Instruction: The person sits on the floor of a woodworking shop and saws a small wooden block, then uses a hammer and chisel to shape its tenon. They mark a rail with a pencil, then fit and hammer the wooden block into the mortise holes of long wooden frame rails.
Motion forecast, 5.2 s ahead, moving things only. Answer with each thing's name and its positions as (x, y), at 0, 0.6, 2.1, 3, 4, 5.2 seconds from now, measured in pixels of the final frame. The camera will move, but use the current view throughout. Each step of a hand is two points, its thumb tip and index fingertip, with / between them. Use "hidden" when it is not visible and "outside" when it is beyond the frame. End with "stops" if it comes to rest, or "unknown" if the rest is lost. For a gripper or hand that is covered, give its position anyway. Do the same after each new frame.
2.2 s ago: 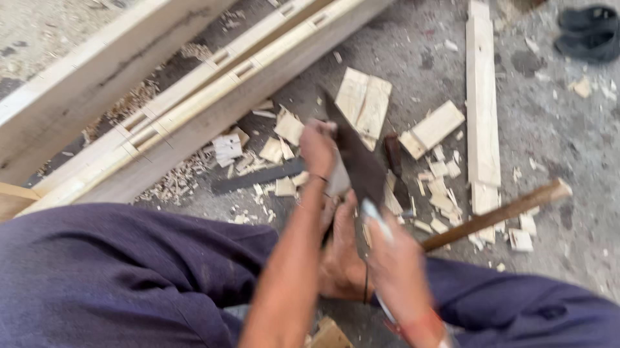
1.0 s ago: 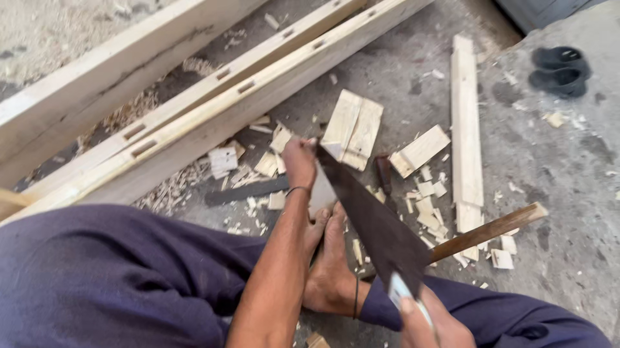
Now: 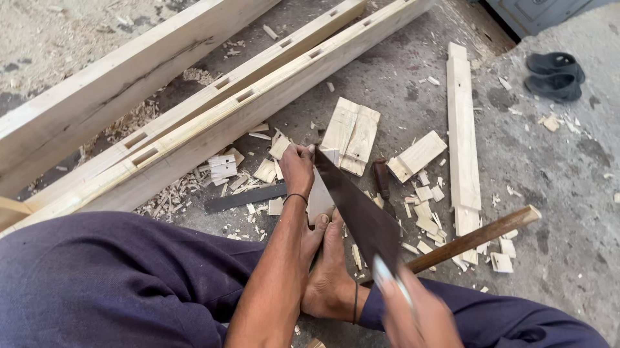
hand saw with white handle: (366, 222) (381, 227) (350, 197) (373, 224) (458, 75) (386, 116)
small wooden block with tenon: (319, 193) (320, 194) (321, 195) (319, 193) (299, 159) (244, 226)
left hand: (311, 147)/(307, 157) (312, 145)/(308, 156) (312, 145)/(308, 155) (310, 142)/(303, 152) (306, 108)/(304, 112) (294, 237)/(287, 226)
right hand: (389, 275)/(384, 256) (417, 305)/(413, 268) (373, 258)/(364, 229) (396, 279)/(384, 243) (478, 143)/(480, 106) (374, 205)/(366, 192)

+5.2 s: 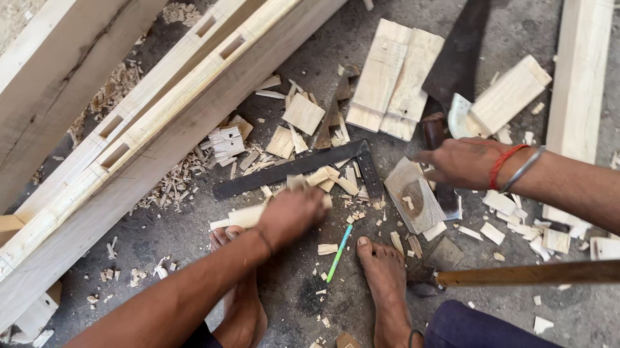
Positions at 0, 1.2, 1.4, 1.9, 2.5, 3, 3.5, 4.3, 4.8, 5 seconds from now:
small wooden block with tenon: (260, 212) (213, 225) stops
wooden-handled chisel: (441, 159) (441, 159) (441, 160) (478, 87) (277, 71) (334, 149) (322, 151) (313, 165) (304, 127) (299, 182)
adze hammer with long wooden handle: (518, 275) (553, 267) (531, 279) (526, 278) (464, 213) (473, 167) (448, 168) (485, 201) (439, 177) (444, 172)
left hand: (323, 214)/(315, 198) (447, 150)/(420, 134) (449, 141)/(428, 128) (532, 47)/outside (348, 46)/(332, 11) (382, 151)/(377, 128) (370, 152)/(363, 132) (360, 165)/(353, 143) (347, 127)/(342, 124) (365, 153)/(361, 156)
right hand: (425, 177)/(415, 156) (455, 277)/(472, 254) (472, 294)/(463, 270) (481, 285)/(480, 272) (438, 222)/(461, 223) (451, 179)/(471, 182) (435, 176)/(454, 187) (441, 124)/(412, 127) (417, 166)/(426, 173) (426, 153)/(449, 180)

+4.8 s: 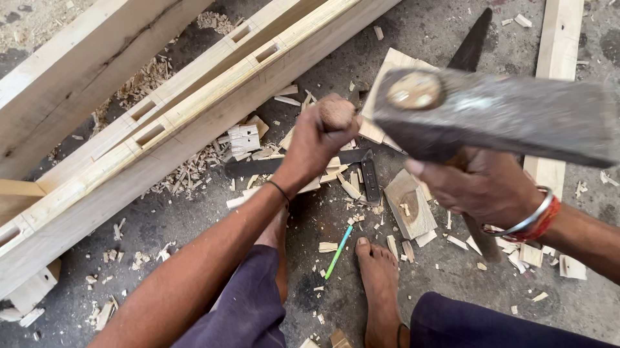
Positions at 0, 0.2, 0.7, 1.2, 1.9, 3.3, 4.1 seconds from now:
wooden-handled chisel: (332, 122) (348, 150) (344, 140) (350, 146) (339, 119) (348, 159) (355, 157)
adze hammer with long wooden handle: (455, 155) (467, 144) (472, 158) (501, 134) (476, 157) (412, 176) (444, 155)
left hand: (359, 134)/(354, 131) (383, 149)/(379, 151) (373, 149)/(361, 144) (375, 159)/(369, 145) (368, 122)/(360, 111) (378, 174)/(376, 158) (380, 169)/(372, 161)
right hand: (421, 168)/(427, 176) (432, 154)/(449, 178) (435, 167)/(465, 194) (460, 147)/(460, 151) (429, 173)/(434, 170) (395, 192)/(399, 176) (415, 173)/(425, 180)

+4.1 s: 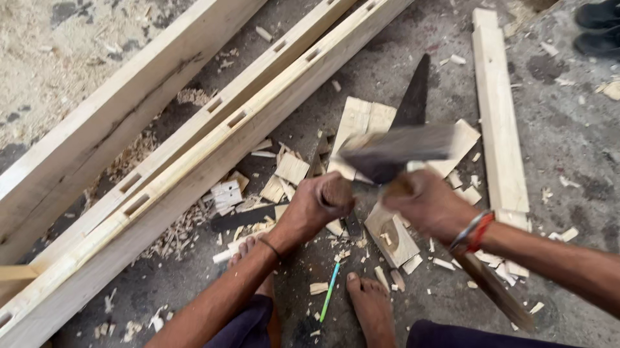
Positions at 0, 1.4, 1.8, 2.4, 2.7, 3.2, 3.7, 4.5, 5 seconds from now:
small wooden block with tenon: (248, 244) (248, 244) (248, 244) (248, 244) (278, 224) (247, 236) (291, 242) (271, 238) (283, 237)
wooden-handled chisel: (329, 196) (310, 185) (316, 190) (285, 177) (248, 222) (244, 222) (259, 233) (240, 224) (313, 190)
adze hammer with long wooden handle: (407, 184) (395, 194) (404, 185) (390, 191) (396, 199) (401, 201) (399, 200) (398, 199) (411, 201)
left hand: (353, 204)/(345, 198) (339, 188)/(331, 185) (340, 196)/(329, 196) (308, 172)/(302, 170) (297, 240)/(298, 217) (293, 233)/(297, 206) (293, 249)/(301, 237) (278, 239)/(276, 228) (346, 196)/(328, 195)
right hand: (385, 204)/(395, 209) (369, 211)/(371, 200) (362, 198)/(367, 195) (360, 210)/(363, 199) (358, 206)/(364, 215) (354, 209)/(362, 220) (353, 207)/(366, 220) (353, 211)/(363, 221) (363, 213)/(367, 219)

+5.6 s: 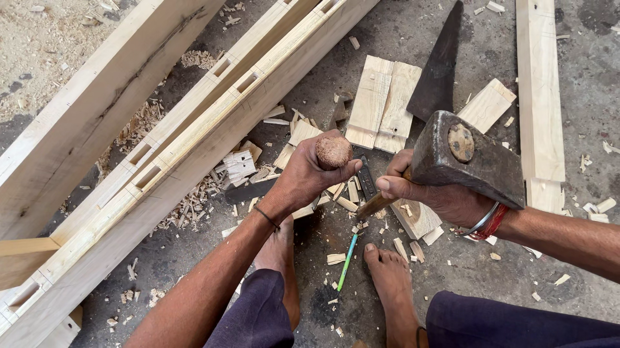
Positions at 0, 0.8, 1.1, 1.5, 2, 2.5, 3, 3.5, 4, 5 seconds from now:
wooden-handled chisel: (328, 158) (320, 151) (324, 156) (325, 161) (335, 161) (332, 164) (322, 169) (320, 179) (309, 166) (332, 168)
adze hammer with long wooden handle: (434, 172) (431, 172) (426, 173) (423, 176) (428, 175) (434, 152) (433, 117) (437, 107) (396, 175) (415, 165)
left hand: (362, 168)/(345, 166) (354, 161)/(336, 162) (355, 168)/(341, 167) (354, 170)/(340, 170) (361, 174)/(353, 169) (359, 175)/(350, 169) (349, 181)/(341, 173) (348, 186)/(339, 183) (342, 178)/(345, 156) (361, 174)/(360, 162)
right hand: (385, 187)/(391, 193) (380, 188)/(391, 195) (376, 189)/(383, 196) (375, 189)/(388, 196) (379, 193)/(387, 198) (395, 158)/(400, 159) (382, 152)/(383, 145) (384, 144)/(387, 139) (377, 200)/(371, 175) (386, 184)/(384, 166)

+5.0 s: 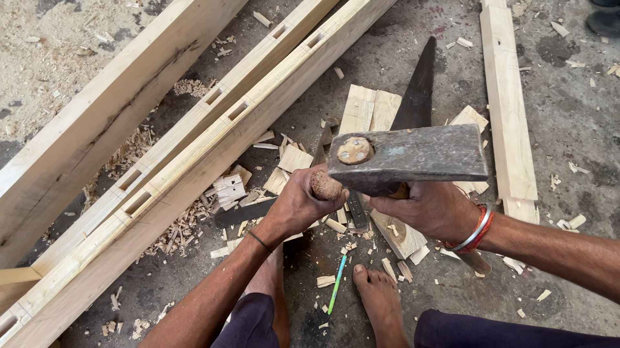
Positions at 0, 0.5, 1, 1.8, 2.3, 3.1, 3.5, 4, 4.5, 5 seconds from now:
wooden-handled chisel: (322, 190) (315, 196) (296, 203) (352, 184) (349, 183) (325, 190) (333, 193) (329, 194) (322, 202) (316, 205)
adze hammer with long wooden handle: (399, 186) (407, 178) (367, 200) (443, 208) (460, 162) (411, 188) (423, 174) (418, 182) (391, 191) (393, 193)
left hand: (349, 196)/(348, 183) (340, 204)/(336, 195) (335, 214)/(331, 193) (370, 202)/(369, 178) (366, 199)/(363, 178) (354, 196)/(352, 187) (362, 207)/(351, 200) (355, 208)/(347, 200) (350, 215)/(350, 193) (339, 219)/(341, 200)
right hand: (373, 205)/(370, 187) (363, 196)/(359, 178) (348, 213)/(337, 184) (363, 259)/(368, 268) (358, 249)/(366, 252) (398, 209)/(395, 177) (387, 192)/(405, 192) (393, 199)/(394, 182) (362, 208)/(361, 175) (365, 215)/(356, 196)

